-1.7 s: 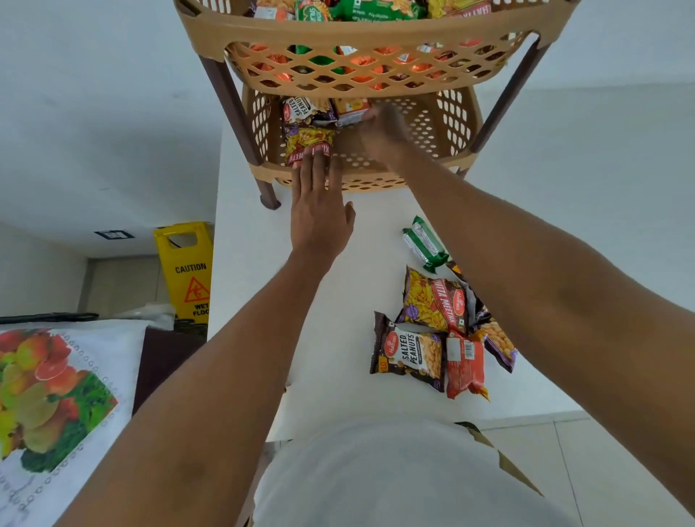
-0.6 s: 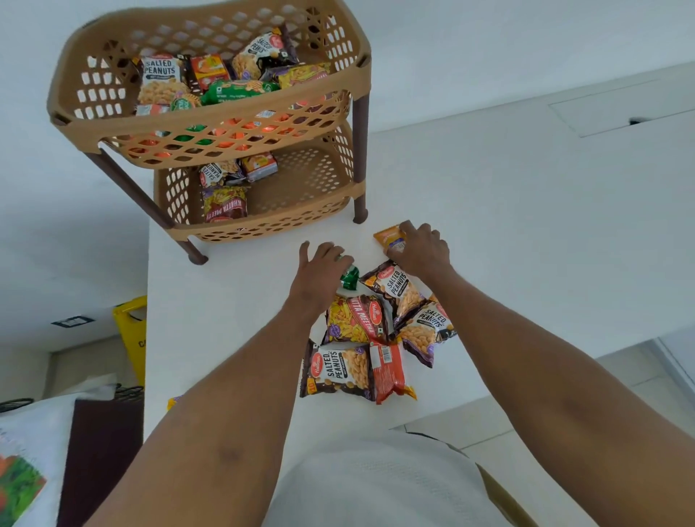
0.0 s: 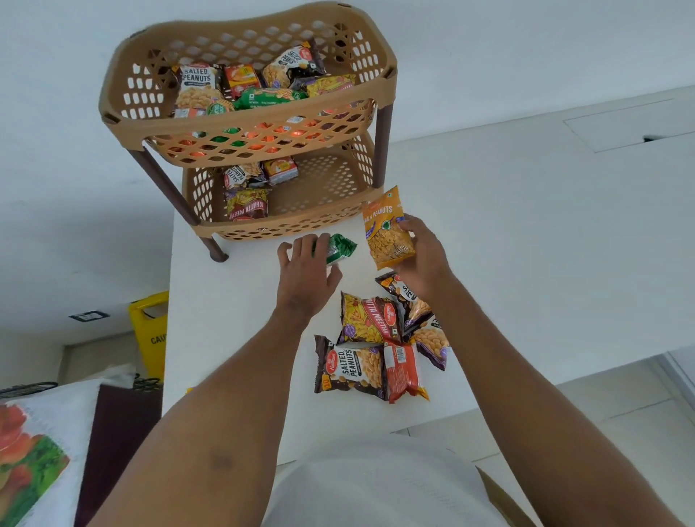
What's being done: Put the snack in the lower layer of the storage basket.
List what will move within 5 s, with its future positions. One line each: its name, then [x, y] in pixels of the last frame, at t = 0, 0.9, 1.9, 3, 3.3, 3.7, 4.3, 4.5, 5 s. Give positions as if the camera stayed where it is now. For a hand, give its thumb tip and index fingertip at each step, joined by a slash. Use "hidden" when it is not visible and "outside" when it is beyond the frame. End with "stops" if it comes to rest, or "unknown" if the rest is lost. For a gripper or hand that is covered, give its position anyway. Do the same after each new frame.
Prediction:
green and white snack packet: [337, 249] [273, 214] [298, 181] [312, 165] stops
orange masala peanuts packet: [388, 228] [287, 184] hidden [279, 198] stops
salted peanuts packet: [404, 298] [404, 298] [404, 298] [404, 298] [404, 298] [404, 298] [405, 289] [401, 288] [379, 262]
yellow and maroon khatta meetha packet: [370, 319] [370, 319] [370, 319] [370, 319] [370, 319] [370, 319] [374, 320] [372, 320] [329, 294]
left hand: [333, 266]/[323, 241] [271, 230]/[254, 200] [278, 188]/[269, 180] [288, 226]/[283, 212] [291, 246]/[279, 215] [335, 281]/[326, 253] [377, 317]/[371, 288] [371, 318]/[361, 293] [329, 294]/[317, 271]
right hand: [397, 222]/[385, 217] [287, 174]/[301, 171] [297, 170]/[306, 163] [325, 160]/[324, 154] [338, 196]/[330, 179] [383, 265]/[379, 257] [408, 294]/[419, 268] [403, 292]/[411, 265] [377, 271]/[379, 251]

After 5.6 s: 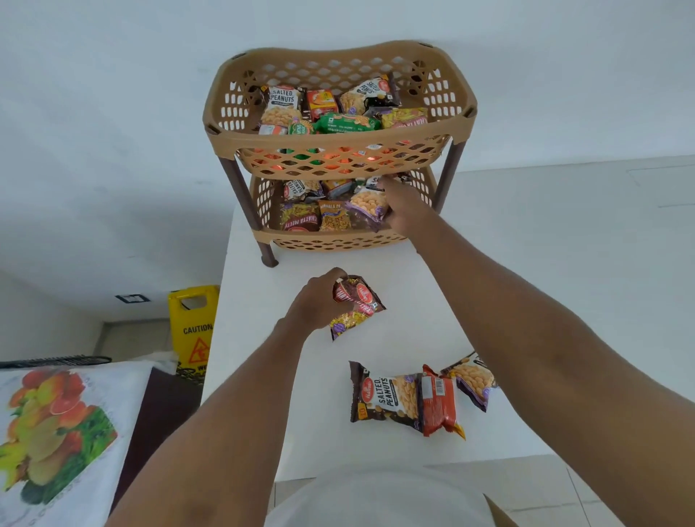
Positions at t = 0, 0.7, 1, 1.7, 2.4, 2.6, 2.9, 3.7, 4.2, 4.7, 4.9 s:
salted peanuts packet: [370, 202] [372, 196] [369, 193] [382, 188] stops
yellow and maroon khatta meetha packet: [353, 304] [349, 277] [353, 260] [366, 219] [385, 208] [393, 206] [395, 206] stops
red biscuit packet: [439, 402] [439, 402] [439, 402] [439, 402] [439, 402] [439, 402] [439, 402] [439, 402] [438, 407] [426, 354] [416, 317]
left hand: [354, 306]/[345, 279] [351, 275]/[340, 252] [358, 255]/[343, 239] [355, 215]/[352, 212] [349, 256]/[338, 232] [351, 259]/[337, 230] [353, 262]/[337, 231] [352, 303]/[345, 260] [363, 337]/[355, 308] [358, 328]/[351, 303] [355, 332]/[345, 301]
right hand: [375, 185]/[377, 193] [366, 206]/[371, 196] [376, 203]/[380, 197] [374, 216]/[369, 215] [394, 211]/[398, 202] [403, 202]/[408, 189] [394, 210]/[394, 205] [421, 276]/[410, 259] [442, 442]/[411, 362] [431, 375]/[412, 324] [417, 331]/[409, 291]

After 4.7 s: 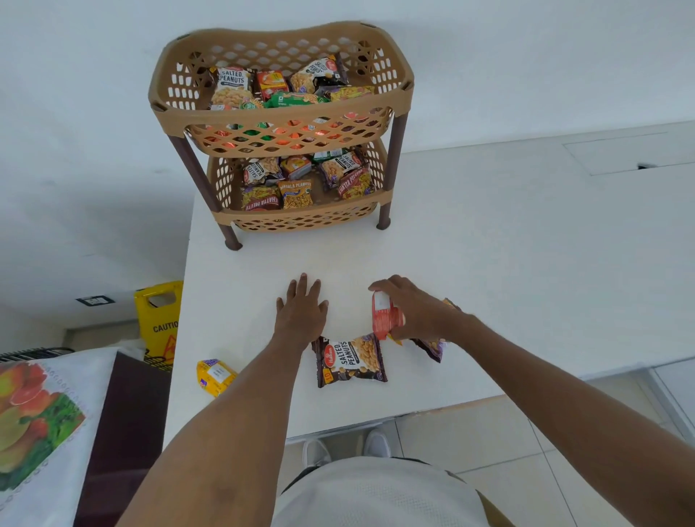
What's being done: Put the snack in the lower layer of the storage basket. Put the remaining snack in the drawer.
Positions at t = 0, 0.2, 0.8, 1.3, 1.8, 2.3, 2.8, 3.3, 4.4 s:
red biscuit packet: [386, 316] [373, 282] [332, 175] [323, 190] stops
white drawer: [337, 431] [337, 431] [337, 431] [337, 431] [337, 431] [337, 431] [337, 431] [337, 431] [294, 442]
left hand: [322, 300]/[315, 278] [320, 304]/[309, 277] [323, 311]/[311, 273] [320, 312]/[312, 273] [320, 312]/[312, 273] [322, 310]/[311, 272] [312, 301]/[304, 286] [280, 326]/[283, 324] [230, 454]/[231, 419]
right hand: [390, 334]/[371, 290] [375, 295]/[365, 258] [317, 164]/[333, 158] [321, 192]/[332, 189] [332, 187]/[344, 180] [341, 192]/[343, 177] [356, 235]/[357, 236] [340, 288]/[340, 290] [322, 436]/[317, 430]

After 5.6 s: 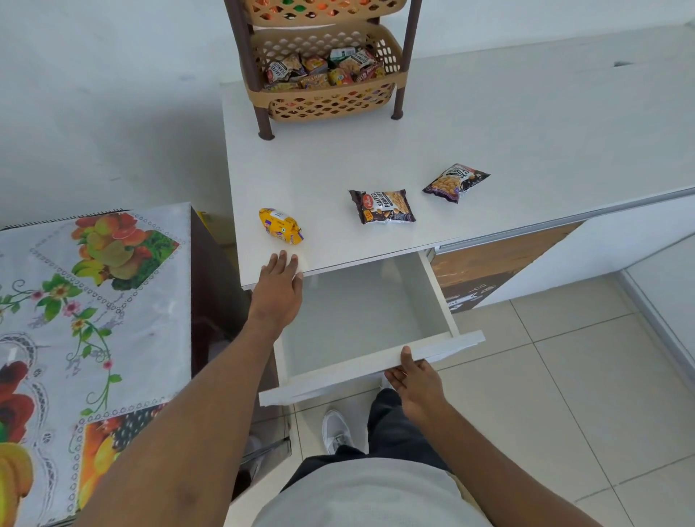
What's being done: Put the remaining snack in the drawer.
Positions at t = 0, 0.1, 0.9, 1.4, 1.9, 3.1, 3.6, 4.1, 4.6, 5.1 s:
salted peanuts packet: [382, 206] [382, 206] [382, 206] [382, 209] [395, 264] [378, 321] stops
salted peanuts packet: [456, 181] [456, 181] [456, 181] [456, 181] [456, 181] [456, 181] [456, 181] [446, 184] [420, 213] [364, 320]
left hand: [295, 275]/[290, 257] [295, 276]/[290, 257] [295, 280]/[290, 261] [294, 287]/[291, 262] [295, 284]/[291, 262] [294, 287]/[289, 259] [299, 282]/[288, 265] [300, 282]/[290, 263] [298, 286]/[290, 263] [293, 294]/[289, 261]
right hand: [403, 353]/[397, 357] [406, 362]/[400, 366] [392, 196]/[383, 179] [388, 216]/[380, 192] [393, 277]/[385, 267] [382, 304]/[386, 296] [467, 176]/[478, 194] [443, 173]/[451, 184] [421, 212]/[416, 215] [363, 316]/[366, 314]

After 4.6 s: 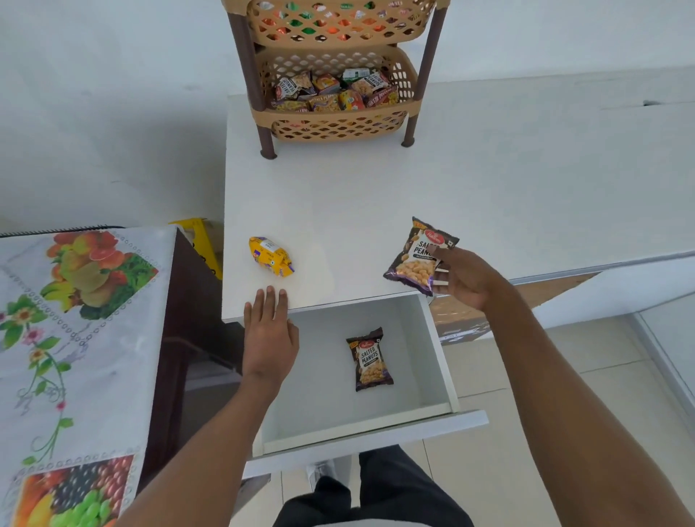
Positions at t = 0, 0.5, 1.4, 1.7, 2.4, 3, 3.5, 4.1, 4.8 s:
salted peanuts packet: [421, 256] [351, 360] [322, 368] [305, 365] stops
small yellow snack packet: [271, 256] [271, 256] [271, 256] [271, 256] [257, 258] [289, 377] [281, 361] [262, 379] [262, 379]
white drawer: [353, 382] [353, 382] [353, 382] [353, 382] [353, 382] [353, 382] [353, 382] [353, 382] [345, 345]
left hand: [283, 324]/[277, 297] [278, 331]/[277, 294] [278, 328]/[277, 294] [280, 319]/[275, 298] [269, 312]/[263, 292] [261, 318]/[259, 290] [261, 317]/[259, 288] [264, 317]/[258, 292] [313, 338]/[296, 296]
right hand: [422, 257]/[417, 258] [352, 358]/[356, 355] [329, 343]/[335, 346] [290, 289]/[295, 292] [267, 275]/[282, 257] [305, 389]/[320, 385] [301, 380]/[312, 365] [351, 414]/[359, 379] [339, 349]/[353, 310]

